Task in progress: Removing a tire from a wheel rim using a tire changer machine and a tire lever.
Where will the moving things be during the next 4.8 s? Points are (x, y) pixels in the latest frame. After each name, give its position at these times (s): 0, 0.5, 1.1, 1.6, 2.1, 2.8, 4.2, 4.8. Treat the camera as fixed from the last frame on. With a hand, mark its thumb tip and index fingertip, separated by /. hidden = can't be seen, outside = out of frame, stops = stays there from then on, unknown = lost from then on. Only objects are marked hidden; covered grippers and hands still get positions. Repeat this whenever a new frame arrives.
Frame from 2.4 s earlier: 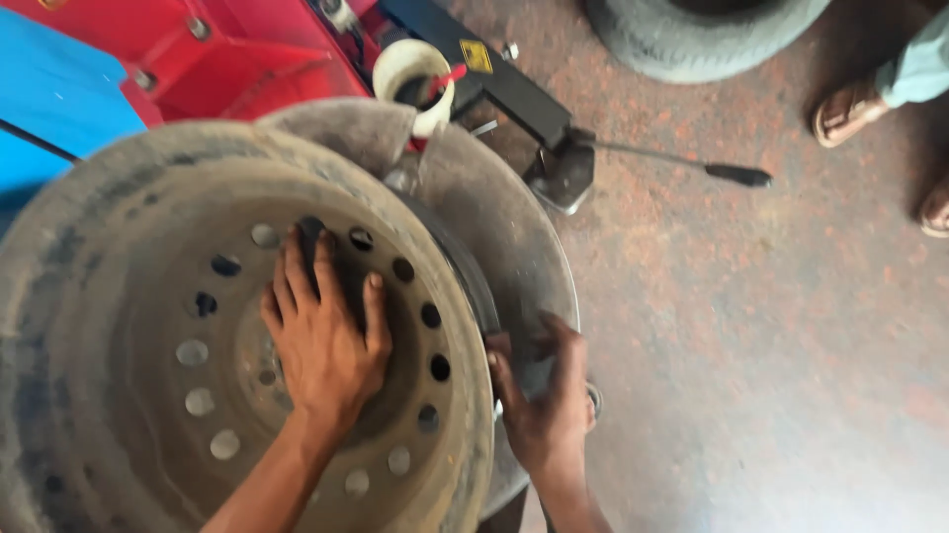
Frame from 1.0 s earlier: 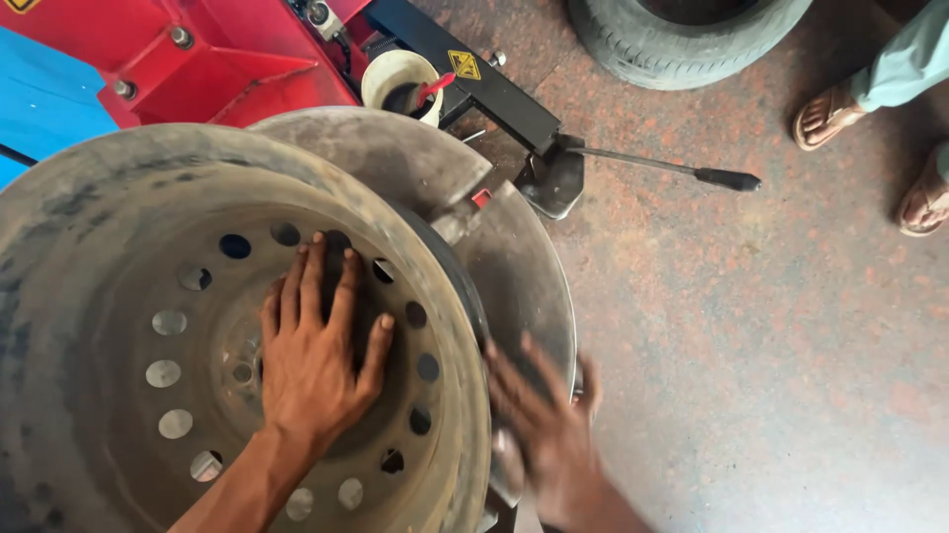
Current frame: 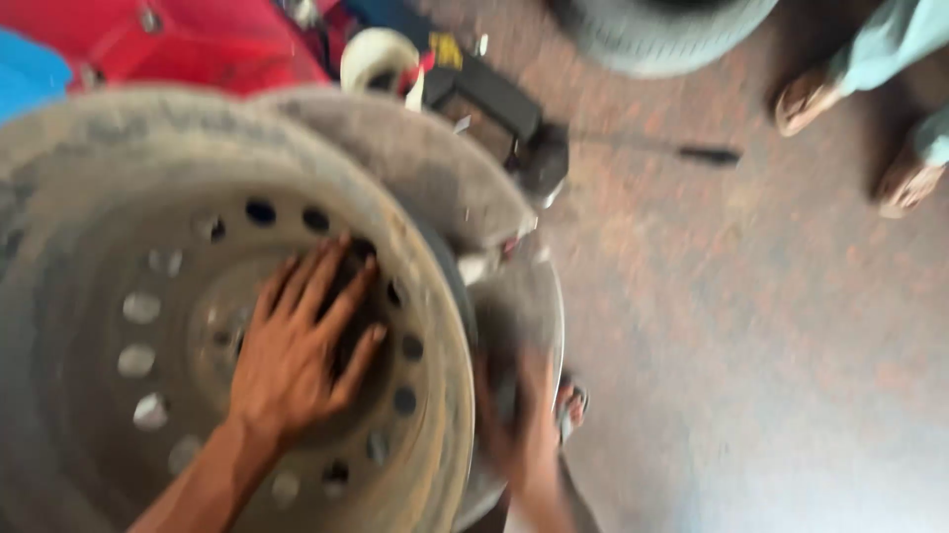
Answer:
small dark piece of sandpaper: hidden hidden (470, 339) hidden hidden hidden (462, 422) hidden
left hand: (377, 333)/(368, 259) (351, 306)/(294, 231) (360, 324)/(334, 237) (358, 344)/(349, 255) (264, 260)/(197, 206) (304, 276)/(258, 211) (308, 274)/(285, 219) (304, 295)/(286, 234)
right hand: (481, 362)/(497, 349) (456, 291)/(471, 281) (462, 358)/(470, 341) (437, 256)/(474, 228) (446, 295)/(469, 278) (444, 269)/(470, 270) (462, 432)/(464, 439) (448, 318)/(472, 322)

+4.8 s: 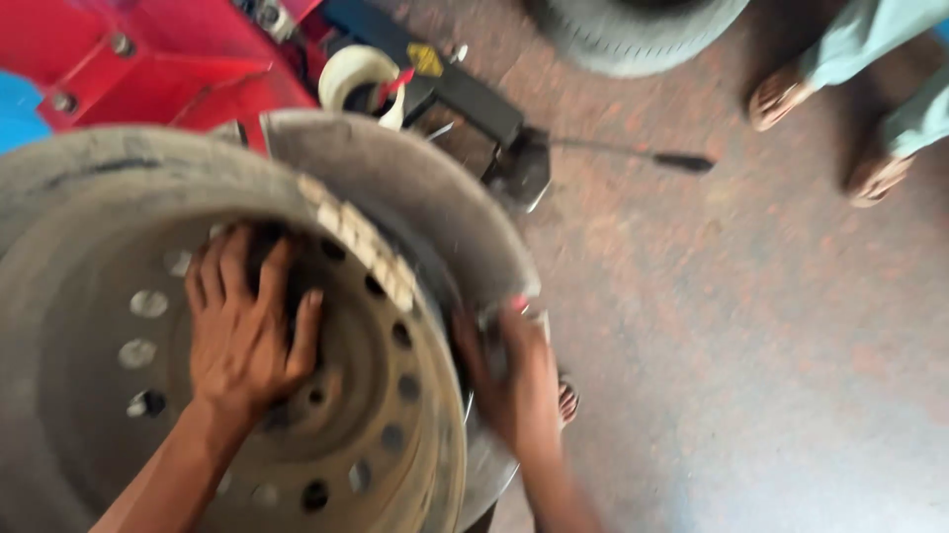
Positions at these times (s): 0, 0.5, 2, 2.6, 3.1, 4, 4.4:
steel wheel rim: (222, 338) (225, 339) (200, 339) (201, 326) (199, 332) (196, 322) (204, 324)
small dark piece of sandpaper: hidden hidden (421, 242) (424, 234) (427, 228) (455, 306) hidden
left hand: (315, 296)/(292, 236) (307, 265)/(247, 229) (334, 282)/(301, 232) (317, 264)/(285, 230) (307, 256)/(273, 231) (289, 266)/(257, 254) (306, 273)/(265, 256)
right hand: (460, 311)/(484, 314) (467, 338)/(488, 327) (424, 271)/(442, 247) (444, 308)/(456, 290) (426, 246)/(439, 226) (445, 300)/(462, 276) (437, 261)/(456, 246)

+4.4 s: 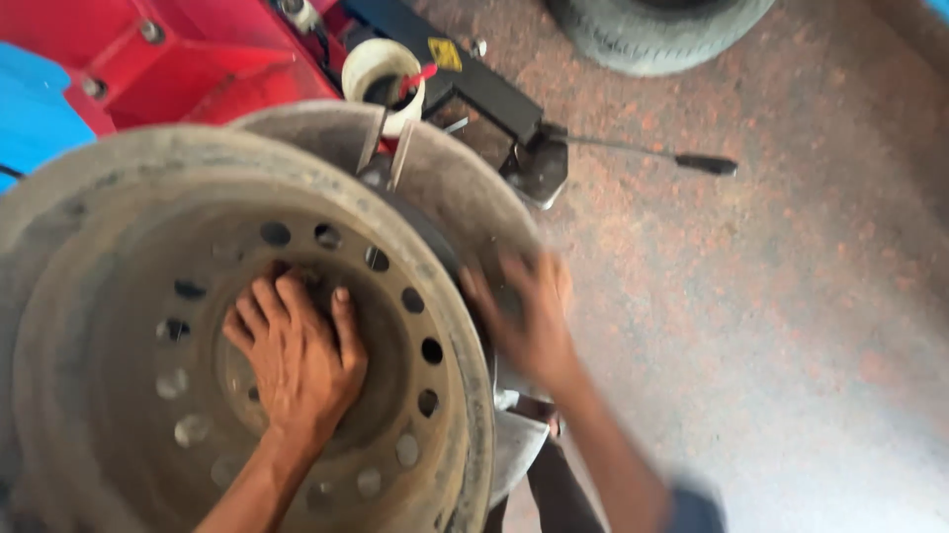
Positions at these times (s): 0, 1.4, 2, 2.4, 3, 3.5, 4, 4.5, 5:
small dark piece of sandpaper: hidden hidden (491, 304) (494, 346) hidden hidden hidden hidden hidden
left hand: (341, 293)/(301, 275) (367, 333)/(348, 294) (340, 324)/(298, 286) (339, 318)/(291, 281) (340, 326)/(304, 282) (315, 306)/(278, 277) (301, 285)/(257, 275) (269, 249)/(231, 274) (300, 252)/(263, 262)
right hand: (467, 282)/(486, 267) (458, 277)/(473, 256) (475, 312)/(488, 297) (491, 365)/(498, 347) (473, 292)/(497, 276) (485, 315)/(505, 293) (449, 249)/(470, 234) (481, 306)/(498, 282) (430, 238)/(449, 218)

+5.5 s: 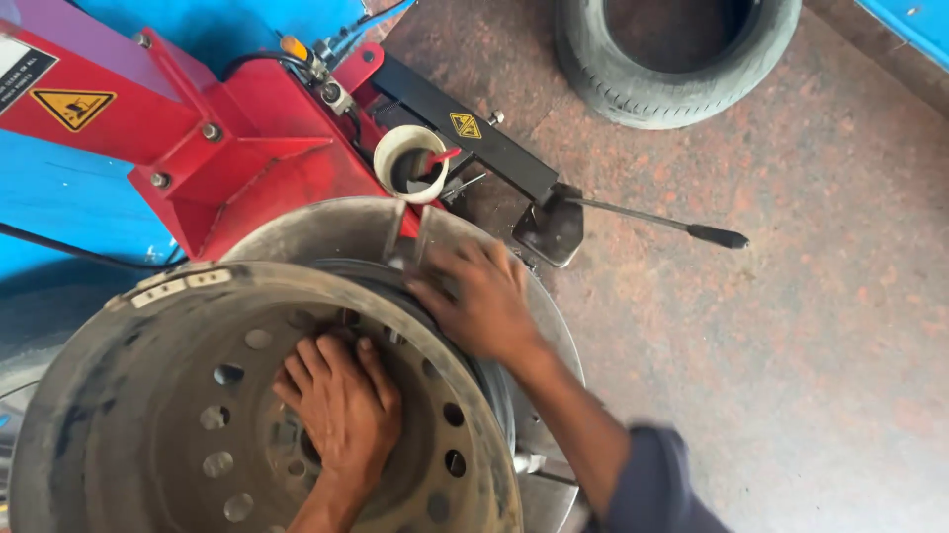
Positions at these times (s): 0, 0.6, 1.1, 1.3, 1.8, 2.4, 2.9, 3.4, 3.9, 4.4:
steel wheel rim: (270, 415) (273, 441) (279, 423) (283, 420) (287, 418) (302, 444) (293, 451) (292, 467) stops
left hand: (367, 342)/(344, 342) (365, 364)/(339, 364) (380, 373)/(343, 364) (381, 377)/(342, 367) (376, 387)/(335, 371) (344, 394)/(293, 395) (321, 383)/(279, 402) (332, 385)/(290, 399) (359, 392)/(314, 383) (379, 402)/(332, 377)
right hand: (419, 290)/(434, 270) (497, 347)/(501, 313) (580, 394)/(590, 389) (548, 382)/(551, 370) (462, 312)/(489, 305) (461, 313)/(488, 276) (487, 342)/(512, 304) (470, 335)/(493, 306) (458, 332)/(477, 299) (490, 366)/(510, 330)

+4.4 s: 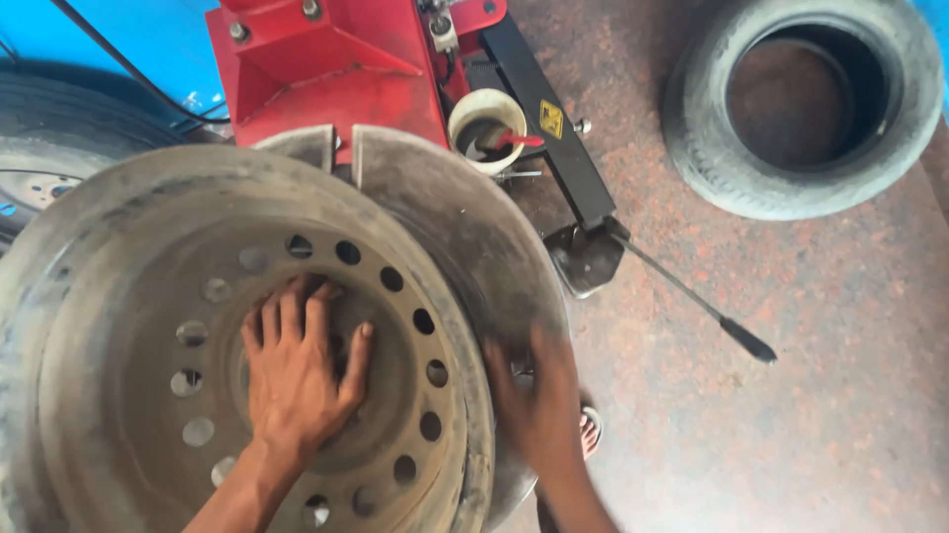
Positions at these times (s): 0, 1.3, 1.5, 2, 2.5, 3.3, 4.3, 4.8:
steel wheel rim: (246, 355) (272, 354) (270, 358) (265, 352) (261, 359) (249, 365) (259, 363) (254, 355)
left hand: (366, 331)/(330, 285) (353, 329)/(311, 279) (342, 314)/(292, 276) (325, 296)/(281, 270) (322, 303)/(278, 286) (340, 316)/(311, 290) (371, 345)/(325, 298) (337, 308)/(278, 289)
right hand: (488, 348)/(522, 322) (504, 384)/(533, 371) (487, 321)/(527, 299) (499, 365)/(519, 351) (490, 344)/(522, 318) (473, 311)/(510, 290) (485, 327)/(516, 309) (487, 344)/(512, 321)

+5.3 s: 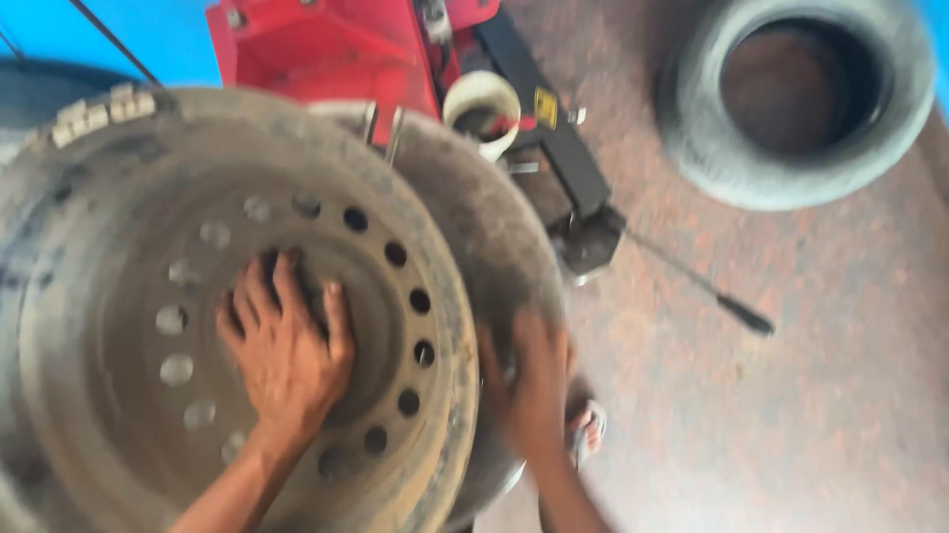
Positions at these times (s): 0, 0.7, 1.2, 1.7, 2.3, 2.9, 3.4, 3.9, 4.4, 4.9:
steel wheel rim: (237, 318) (236, 313) (234, 314) (237, 313) (280, 306) (300, 279) (275, 295) (331, 354) (69, 475) (84, 470)
small dark piece of sandpaper: hidden hidden hidden hidden (637, 274) (569, 292) hidden hidden hidden hidden
left hand: (334, 288)/(286, 250) (353, 307)/(326, 251) (360, 332)/(352, 266) (367, 352)/(369, 285) (366, 325)/(363, 246) (343, 324)/(338, 249) (339, 293)/(332, 230) (132, 288)/(5, 243) outside outside
right hand: (482, 333)/(504, 320) (478, 313)/(497, 300) (446, 228)/(470, 220) (434, 200)/(450, 167) (649, 270)/(645, 285) (568, 284)/(560, 285) (605, 342)/(609, 338) (505, 425)/(500, 400) (447, 459)/(379, 453) (509, 312)/(499, 269)

